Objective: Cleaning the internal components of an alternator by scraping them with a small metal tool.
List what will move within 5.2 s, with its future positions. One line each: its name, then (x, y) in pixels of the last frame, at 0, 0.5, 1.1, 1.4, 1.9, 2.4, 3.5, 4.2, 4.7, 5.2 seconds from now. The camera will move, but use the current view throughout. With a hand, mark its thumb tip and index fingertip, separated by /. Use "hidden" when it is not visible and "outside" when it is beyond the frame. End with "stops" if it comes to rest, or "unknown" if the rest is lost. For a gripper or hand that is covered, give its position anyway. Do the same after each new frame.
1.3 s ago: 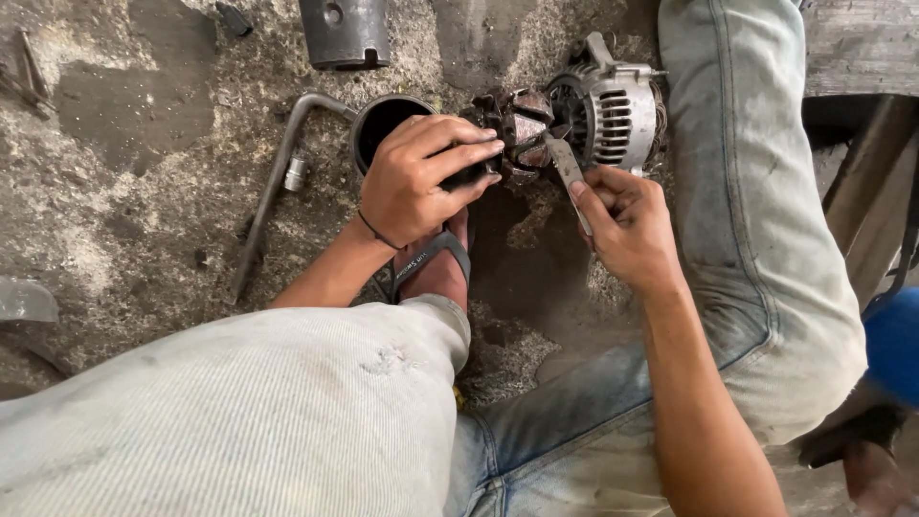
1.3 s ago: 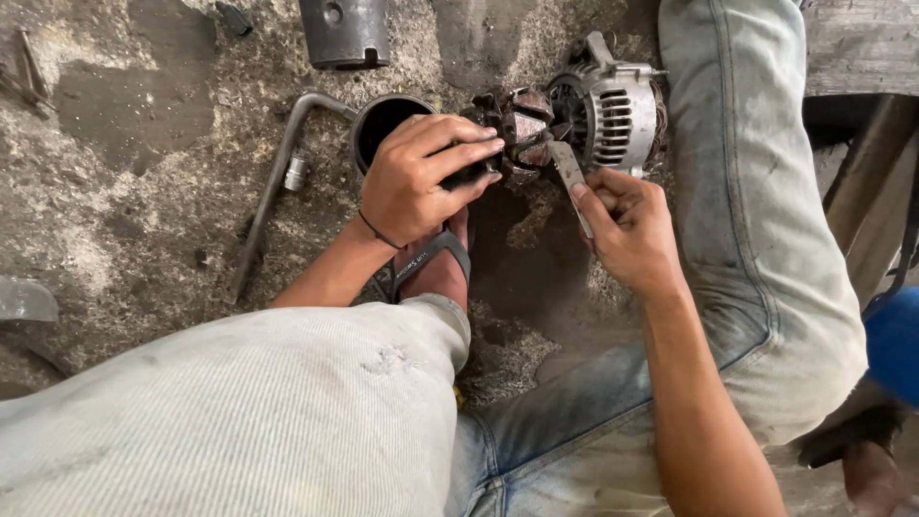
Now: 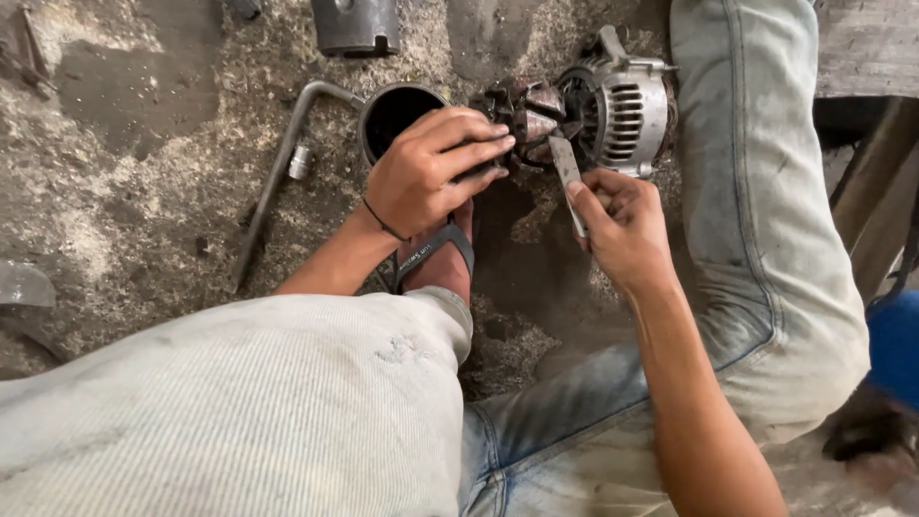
flat metal scraper blade: (569, 175) (562, 177) (559, 176) (556, 176) (554, 176) (550, 174) (562, 187) (521, 210) (496, 202) (572, 160)
left hand: (504, 167)/(509, 143) (505, 169)/(511, 145) (505, 164)/(512, 137) (505, 160)/(512, 133) (506, 164)/(514, 135) (504, 161)/(510, 133) (517, 171)/(514, 113) (423, 123)/(437, 53) (487, 195)/(480, 139) (481, 135)/(488, 99)
right hand: (576, 185)/(568, 200) (571, 189)/(562, 204) (568, 190)/(559, 206) (564, 190)/(555, 204) (561, 187)/(554, 205) (557, 187)/(551, 204) (568, 199)/(560, 214) (527, 225)/(529, 227) (498, 224)/(502, 230) (571, 185)/(562, 189)

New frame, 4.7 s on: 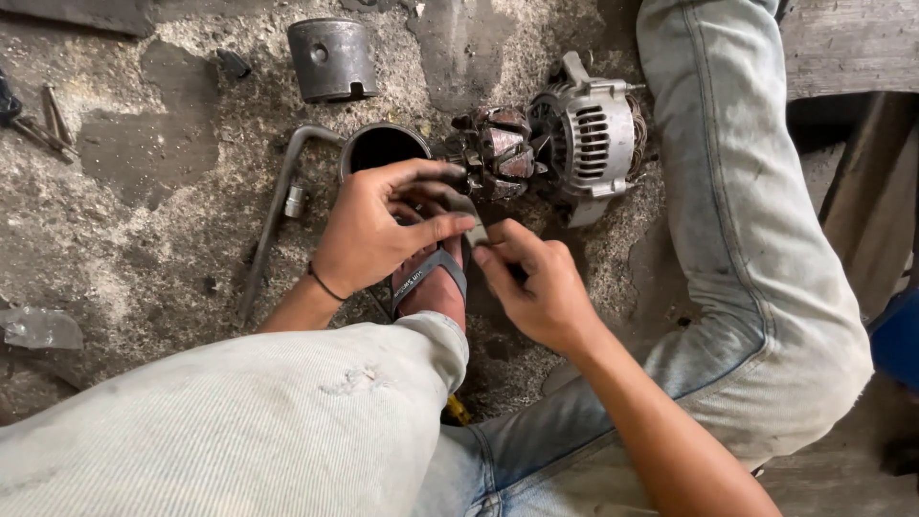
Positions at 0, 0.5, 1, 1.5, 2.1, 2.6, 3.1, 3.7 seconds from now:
flat metal scraper blade: (475, 233) (548, 187) (556, 184) (552, 174) (549, 184) (560, 187) stops
left hand: (466, 227)/(458, 175) (459, 170)/(463, 137) (472, 192)/(478, 180) (454, 148)/(455, 94) (483, 185)/(481, 143) (480, 181)/(478, 152) stops
right hand: (478, 253)/(482, 259) (548, 211)/(541, 216) (558, 202)/(551, 209) (553, 193)/(549, 200) (557, 199)/(550, 211) (568, 199)/(558, 208) stops

